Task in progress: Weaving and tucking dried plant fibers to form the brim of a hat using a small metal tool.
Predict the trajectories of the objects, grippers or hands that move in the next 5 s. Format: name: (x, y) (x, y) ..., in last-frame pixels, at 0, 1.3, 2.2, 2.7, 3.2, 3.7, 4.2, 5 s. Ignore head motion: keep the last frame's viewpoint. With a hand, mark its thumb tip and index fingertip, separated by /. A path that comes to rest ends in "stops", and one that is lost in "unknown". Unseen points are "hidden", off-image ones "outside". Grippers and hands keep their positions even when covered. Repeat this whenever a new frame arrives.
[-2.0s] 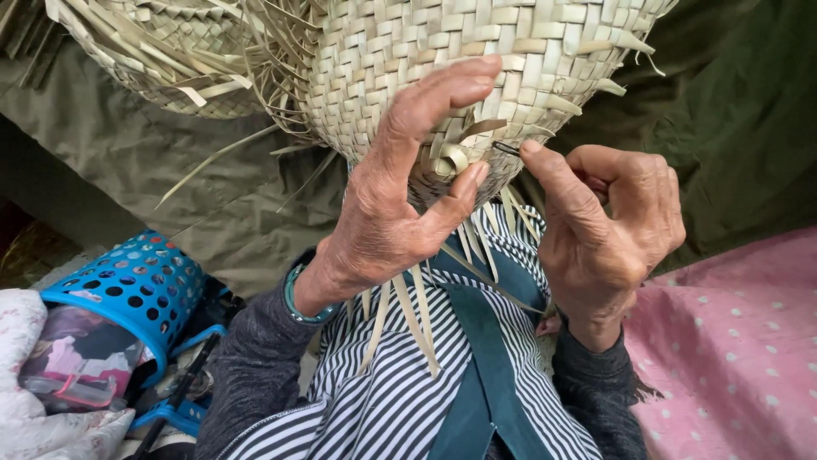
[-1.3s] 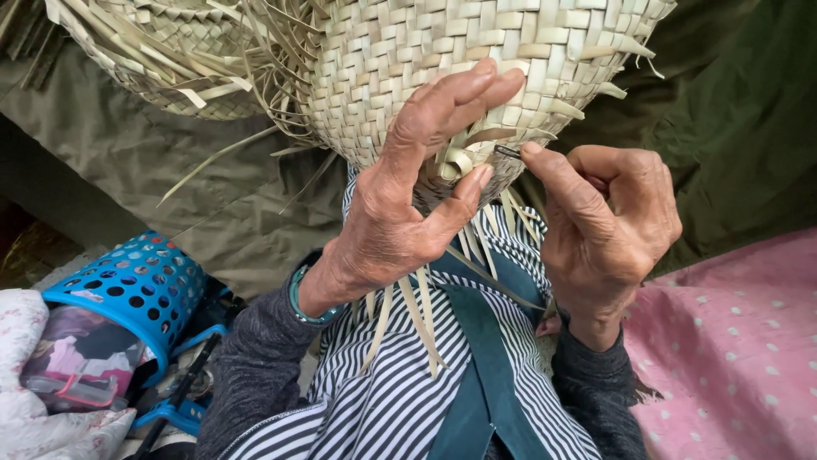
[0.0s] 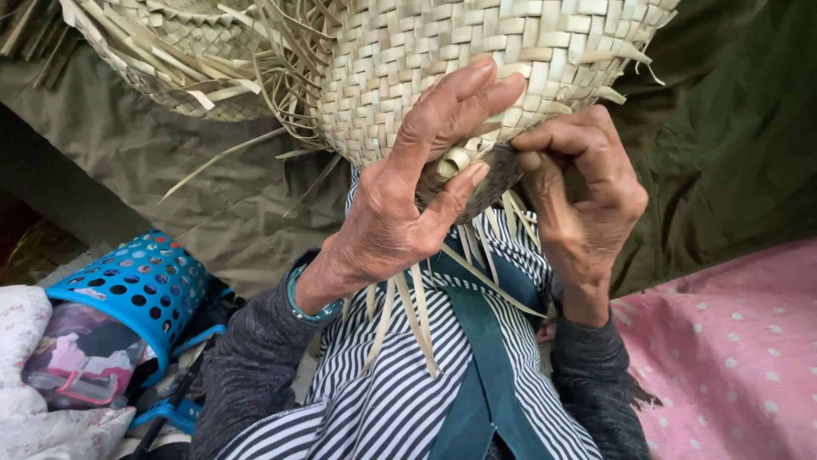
woven straw hat: (475, 66) (468, 64) (472, 62) (493, 64) (501, 65) (496, 68) stops
small metal tool with red handle: (511, 146) hidden (493, 147) (540, 152) (520, 147) (581, 166) (523, 157) (523, 163)
left hand: (489, 166)/(477, 73) (495, 178)/(475, 79) (495, 160)/(504, 63) (482, 144)/(478, 77) (480, 154)/(485, 122) (472, 155)/(476, 129) (475, 197)/(462, 86) (445, 135)/(436, 71)
right hand: (528, 141)/(527, 141) (505, 132)/(509, 125) (527, 150)/(533, 143) (568, 244)/(533, 257) (548, 160)/(549, 142) (485, 202)/(510, 168) (514, 179)/(522, 175) (511, 163)/(543, 162)

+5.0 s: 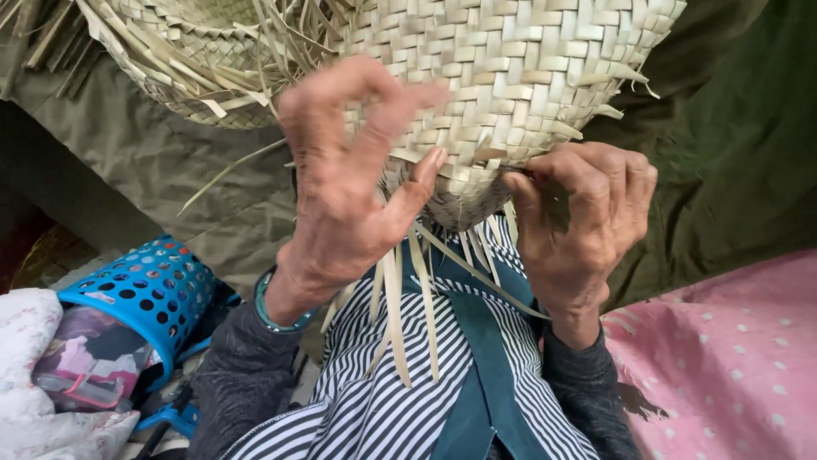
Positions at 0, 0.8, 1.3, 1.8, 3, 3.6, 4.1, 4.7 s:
woven straw hat: (492, 79) (496, 80) (493, 84) (503, 86) (501, 90) stops
small metal tool with red handle: (521, 170) (520, 169) (501, 163) (507, 161) (502, 161) (535, 157) stops
left hand: (446, 143)/(437, 83) (480, 147)/(464, 159) (458, 154)/(439, 165) (466, 149)/(448, 152) (435, 146)/(423, 155) (485, 140)/(470, 130) (459, 139)/(458, 147) (489, 148)/(481, 144)
right hand: (509, 170)/(540, 169) (500, 162)/(532, 163) (482, 170)/(523, 163) (488, 169)/(533, 163) (464, 166)/(529, 163) (484, 165)/(564, 163) (482, 157)/(539, 152) (491, 154)/(544, 150)

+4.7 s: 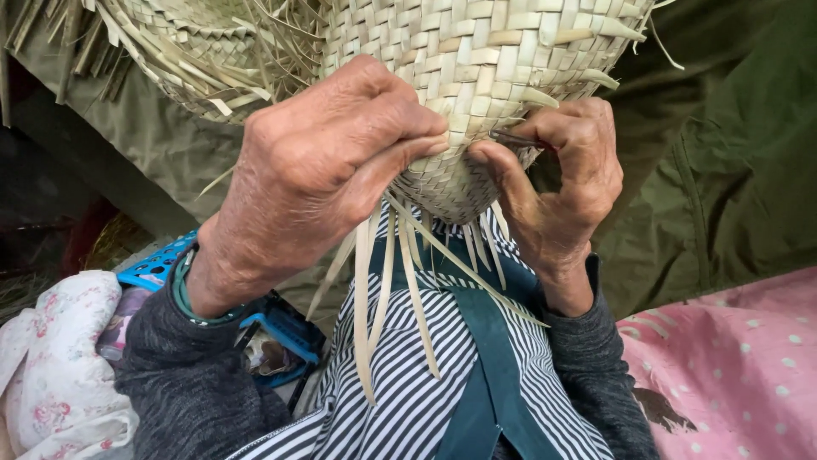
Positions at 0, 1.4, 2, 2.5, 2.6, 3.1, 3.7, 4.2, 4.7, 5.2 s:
woven straw hat: (475, 72) (479, 77) (478, 76) (458, 74) (451, 77) (439, 78) stops
small metal tool with red handle: (518, 141) (540, 204) (543, 174) (564, 196) (521, 194) (480, 162) (476, 160) (473, 155) hidden hidden
left hand: (447, 135)/(434, 131) (483, 192)/(479, 165) (477, 183)/(497, 164) (454, 184)/(391, 133) (445, 174)/(379, 157) (439, 183)/(397, 151) (445, 182)/(416, 135) (437, 176)/(420, 137) (410, 153)/(449, 141) (413, 140)/(395, 161)
right hand: (470, 141)/(529, 136) (516, 170)/(526, 168) (531, 161)/(538, 174) (633, 199)/(600, 183) (566, 187)/(545, 184) (515, 161)/(500, 152) (513, 154)/(492, 146) (492, 153)/(496, 144) (488, 156)/(499, 171) (473, 156)/(494, 161)

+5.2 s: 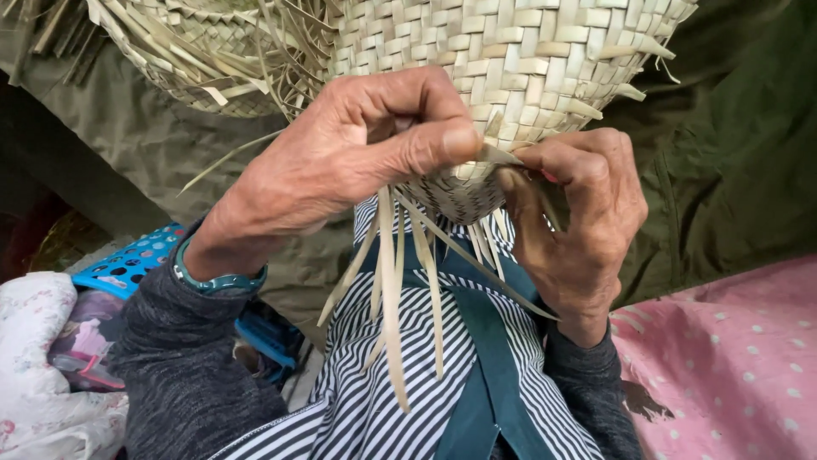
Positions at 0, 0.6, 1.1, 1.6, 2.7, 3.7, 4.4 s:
small metal tool with red handle: hidden (508, 157) (509, 159) (515, 160) (522, 159) (544, 166) (534, 178)
left hand: (476, 139)/(450, 159) (478, 137)/(433, 153) (460, 146)/(432, 168) (458, 149)/(429, 168) (469, 150)/(431, 169) (495, 155)/(458, 146) (477, 147)/(446, 161)
right hand: (508, 157)/(532, 162) (494, 161)/(538, 159) (493, 164)/(539, 156) (492, 166)/(545, 157) (493, 163)/(555, 156) (499, 175)/(567, 169) (508, 155)/(537, 185)

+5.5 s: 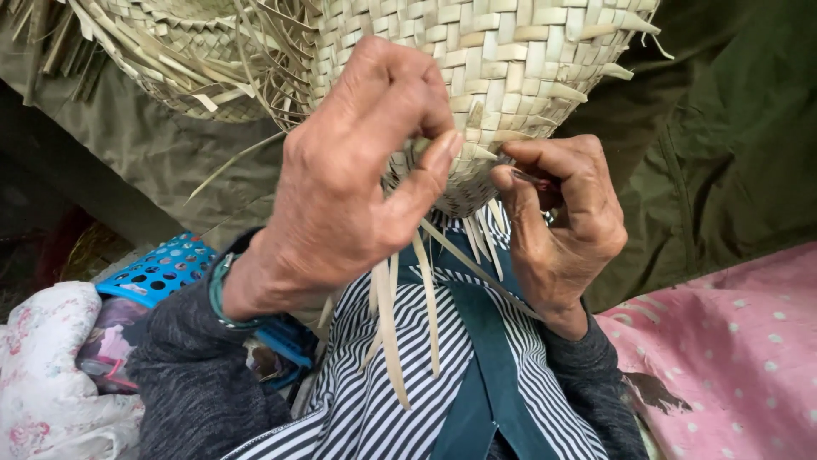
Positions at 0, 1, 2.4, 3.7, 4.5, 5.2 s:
woven straw hat: (475, 72) (465, 71) (447, 80) (457, 76) (461, 79) (464, 77)
small metal tool with red handle: (534, 180) (541, 159) (466, 126) (465, 139) (460, 108) (465, 104)
left hand: (445, 128)/(438, 132) (451, 153)/(445, 131) (398, 99)/(383, 93) (415, 100)/(391, 77) (410, 89)/(397, 50) (415, 83)/(401, 50)
right hand: (506, 157)/(519, 152) (528, 146)/(537, 163) (506, 130)/(492, 122) (479, 131)/(474, 124) (511, 113)/(482, 104) (515, 107)/(492, 101)

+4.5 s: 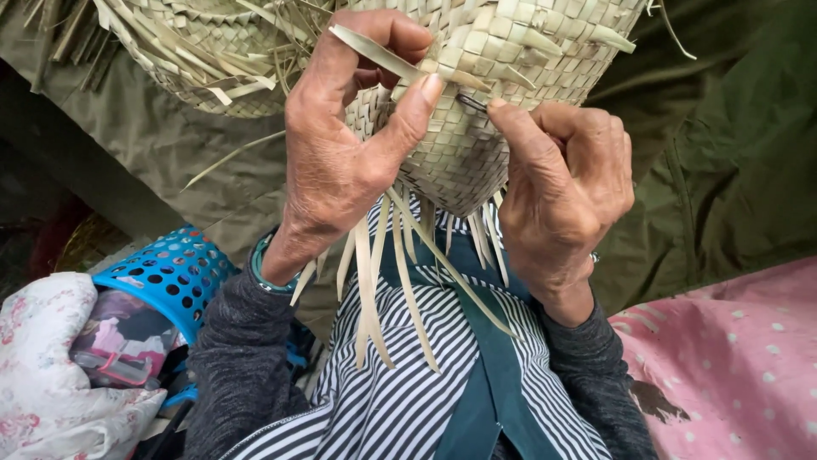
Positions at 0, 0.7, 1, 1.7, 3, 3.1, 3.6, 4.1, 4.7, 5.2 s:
woven straw hat: (483, 74) (486, 72) (486, 71) (479, 69) outside outside (490, 6) (487, 6) (502, 10) (506, 13)
small metal tool with red handle: (477, 105) (484, 100) (485, 95) (465, 136) (501, 47) (493, 51) (494, 44) (490, 34) (496, 37) (501, 49)
left hand: (432, 82)/(421, 43) (437, 75)/(425, 42) (444, 76)/(435, 48) (432, 77)/(425, 52) outside outside outside outside outside outside
right hand: (528, 112)/(501, 101) (532, 105)/(511, 98) (521, 106)/(511, 92) (493, 124)/(487, 124) (557, 65)/(547, 44) (547, 70)/(538, 46) (566, 55)/(531, 42) (544, 37)/(534, 23) (558, 20)/(537, 16) (536, 35)/(535, 38)

